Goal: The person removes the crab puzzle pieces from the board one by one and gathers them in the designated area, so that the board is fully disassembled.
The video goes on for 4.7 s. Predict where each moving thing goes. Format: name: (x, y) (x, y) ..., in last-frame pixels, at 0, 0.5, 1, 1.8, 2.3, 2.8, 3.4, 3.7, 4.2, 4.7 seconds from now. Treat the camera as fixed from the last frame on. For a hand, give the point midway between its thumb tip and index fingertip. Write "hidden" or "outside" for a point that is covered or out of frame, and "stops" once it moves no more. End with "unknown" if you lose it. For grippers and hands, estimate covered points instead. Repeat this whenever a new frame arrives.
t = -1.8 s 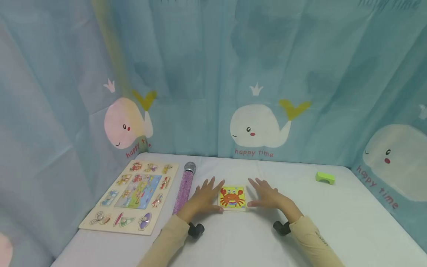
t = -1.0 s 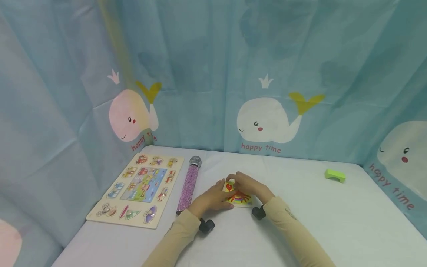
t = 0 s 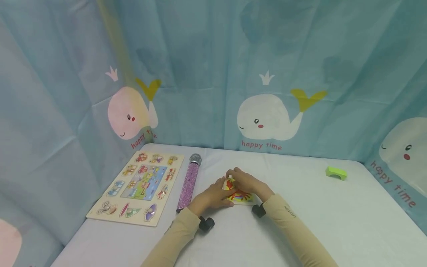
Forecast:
jigsaw piece with red crab claw: (230, 184) (231, 183) (254, 176) (263, 178) stops
yellow jigsaw piece with crab eyes: (238, 185) (238, 185) (238, 185) (238, 185) (238, 185) (238, 185) (238, 184) (238, 183) (238, 184) (265, 174)
right hand: (226, 182) (227, 180) (253, 172) (263, 176) (247, 175) (230, 186) (230, 187) (231, 185) (234, 181) (261, 172)

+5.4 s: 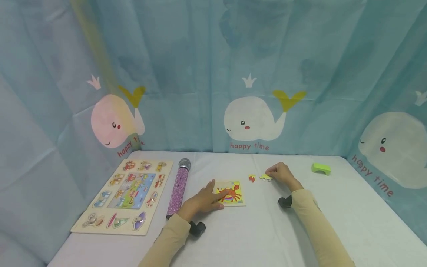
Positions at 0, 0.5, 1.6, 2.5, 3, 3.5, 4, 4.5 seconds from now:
jigsaw piece with red crab claw: (237, 186) (237, 186) (236, 186) (237, 185) (262, 174) (280, 178) stops
right hand: (264, 175) (259, 172) (229, 190) (233, 182) (260, 169) (280, 175) (276, 174) (226, 189)

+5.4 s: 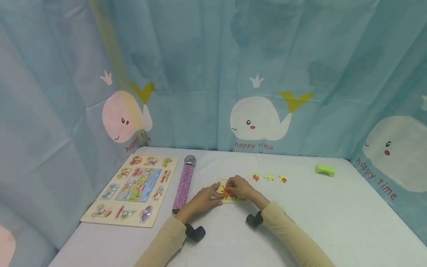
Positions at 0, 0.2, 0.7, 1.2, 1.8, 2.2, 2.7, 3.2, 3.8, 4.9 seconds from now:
jigsaw piece with orange crab side: (225, 191) (225, 190) (225, 189) (227, 186) (257, 182) (258, 188) stops
right hand: (222, 190) (222, 189) (223, 187) (226, 184) (257, 183) (258, 186) (249, 185) (228, 187) (228, 188) (232, 187)

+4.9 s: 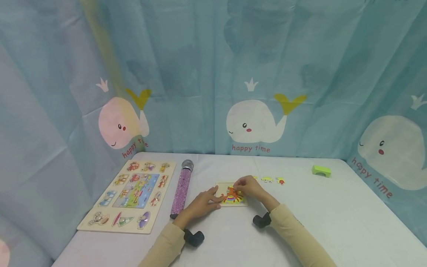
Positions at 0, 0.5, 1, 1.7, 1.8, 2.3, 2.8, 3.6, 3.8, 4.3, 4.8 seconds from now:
jigsaw piece with orange crab body: (232, 191) (232, 192) (231, 191) (264, 185) (267, 188) (270, 190) stops
jigsaw piece with orange crab side: (240, 194) (240, 194) (240, 194) (240, 194) (240, 194) (240, 194) (240, 194) (238, 192) (238, 192) (240, 191) (250, 186)
right hand: (230, 190) (230, 189) (228, 191) (264, 185) (268, 187) (270, 188) (247, 189) (235, 195) (235, 194) (239, 190) (247, 184)

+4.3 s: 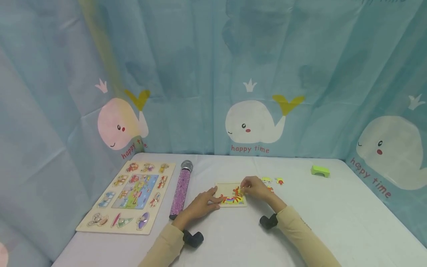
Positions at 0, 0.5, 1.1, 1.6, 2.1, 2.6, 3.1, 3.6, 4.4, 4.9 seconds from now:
jigsaw piece with orange crab side: (239, 191) (249, 187) (282, 189) stops
corner jigsaw piece with crab legs: (223, 200) (223, 200) (223, 200) (223, 200) (223, 200) (222, 199) (222, 199) (226, 196) (257, 203) (258, 203)
right hand: (238, 191) (246, 184) (282, 187) (279, 187) (224, 195) (218, 198) (219, 197) (224, 196) (257, 202) (250, 197)

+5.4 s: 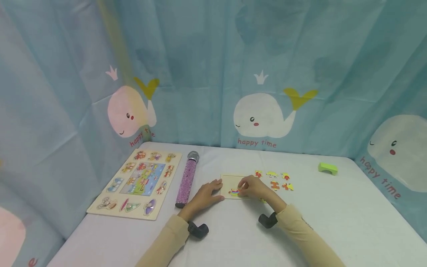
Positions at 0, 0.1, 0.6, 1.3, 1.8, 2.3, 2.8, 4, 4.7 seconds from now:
jigsaw piece with purple crab belly: (234, 193) (234, 193) (234, 193) (234, 192) (235, 192) (249, 187) (277, 200) hidden hidden
right hand: (235, 193) (235, 194) (235, 196) (234, 193) (234, 192) (250, 186) (278, 199) (239, 192) (241, 192)

